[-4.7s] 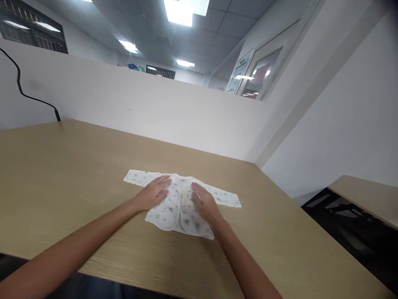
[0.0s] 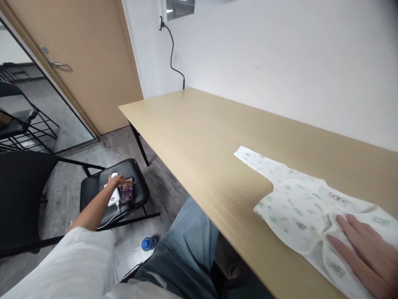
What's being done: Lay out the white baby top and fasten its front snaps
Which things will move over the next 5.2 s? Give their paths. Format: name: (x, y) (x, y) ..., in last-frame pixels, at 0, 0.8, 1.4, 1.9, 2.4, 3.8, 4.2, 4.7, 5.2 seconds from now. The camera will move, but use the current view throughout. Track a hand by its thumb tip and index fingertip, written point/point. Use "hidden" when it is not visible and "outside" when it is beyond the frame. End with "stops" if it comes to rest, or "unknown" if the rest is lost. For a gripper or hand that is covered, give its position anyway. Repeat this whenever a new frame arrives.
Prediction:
left hand: (132, 184)/(123, 186) (133, 162)/(122, 165) (306, 173)/(310, 162) (284, 171)/(281, 165) (272, 165)/(271, 155) (312, 223)/(322, 204) (312, 224)/(327, 210) (327, 207)/(329, 207) (334, 209)/(333, 212)

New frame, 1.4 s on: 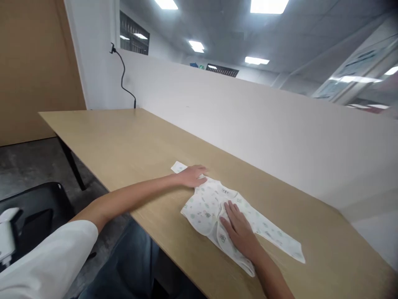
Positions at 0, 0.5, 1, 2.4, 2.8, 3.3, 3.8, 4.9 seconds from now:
white patterned baby top: (219, 213) (219, 213) (219, 213) (219, 213) (219, 213) (218, 220) stops
left hand: (207, 179)/(210, 172) (200, 179)/(200, 175) (195, 176)/(195, 168) (213, 213)/(218, 198) (212, 213)/(219, 202) (220, 200)/(222, 200) stops
right hand: (223, 218)/(224, 204) (239, 213)/(245, 206) (254, 219)/(261, 214) (224, 214)/(228, 201) (224, 217)/(229, 203) (229, 203)/(222, 198) (229, 201)/(226, 202) (227, 202)/(224, 202)

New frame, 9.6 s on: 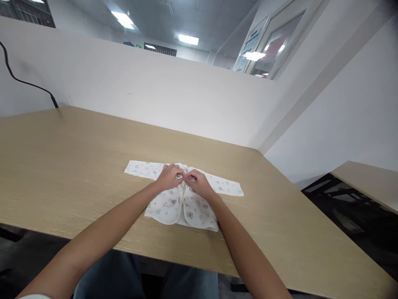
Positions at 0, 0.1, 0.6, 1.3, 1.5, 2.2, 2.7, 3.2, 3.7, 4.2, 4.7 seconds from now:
left hand: (183, 177)/(184, 179) (183, 177)/(184, 179) (181, 178)/(183, 178) (182, 177)/(183, 178) (182, 178)/(183, 179) (181, 178)/(182, 180) (183, 179)/(181, 181) (185, 180)/(178, 183) (181, 179)/(176, 184) (182, 180)/(177, 183) (183, 182)/(180, 184)

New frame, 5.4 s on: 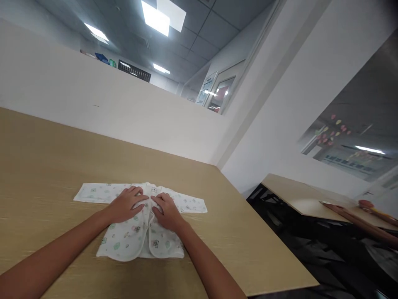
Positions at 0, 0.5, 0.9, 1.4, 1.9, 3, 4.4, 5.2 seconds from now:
left hand: (143, 204)/(149, 200) (142, 204)/(147, 197) (143, 204)/(148, 198) (143, 208)/(147, 199) (144, 209)/(148, 201) (146, 214)/(148, 214) (150, 209)/(144, 215) (148, 208)/(146, 212)
right hand: (154, 208)/(150, 198) (151, 208)/(150, 199) (153, 207)/(151, 200) (155, 208)/(150, 202) (154, 212)/(150, 205) (157, 213)/(157, 215) (155, 214)/(151, 212) (153, 212)/(152, 211)

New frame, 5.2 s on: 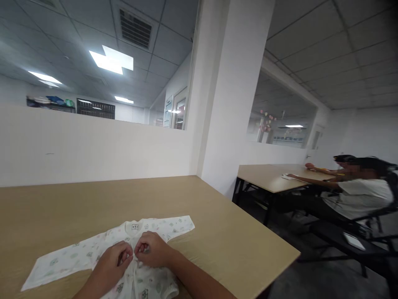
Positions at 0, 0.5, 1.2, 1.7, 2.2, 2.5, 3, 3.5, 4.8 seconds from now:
white patterned baby top: (134, 262) (134, 263) (133, 268) (133, 272) (133, 274) (132, 272) (135, 260) (133, 263) (130, 266)
left hand: (131, 254)/(130, 259) (130, 255)/(130, 259) (128, 260)/(129, 259) (129, 261)/(128, 262) (127, 266)/(126, 265) (127, 265)/(127, 264) (125, 255)/(129, 248) (127, 264)/(129, 265) (129, 272)/(129, 271)
right hand: (138, 256)/(136, 254) (137, 259)/(137, 254) (138, 256)/(136, 258) (136, 258)/(136, 258) (134, 258)/(134, 261) (134, 257)/(134, 260) (139, 245)/(135, 244) (136, 257)/(139, 257) (137, 268)/(134, 274)

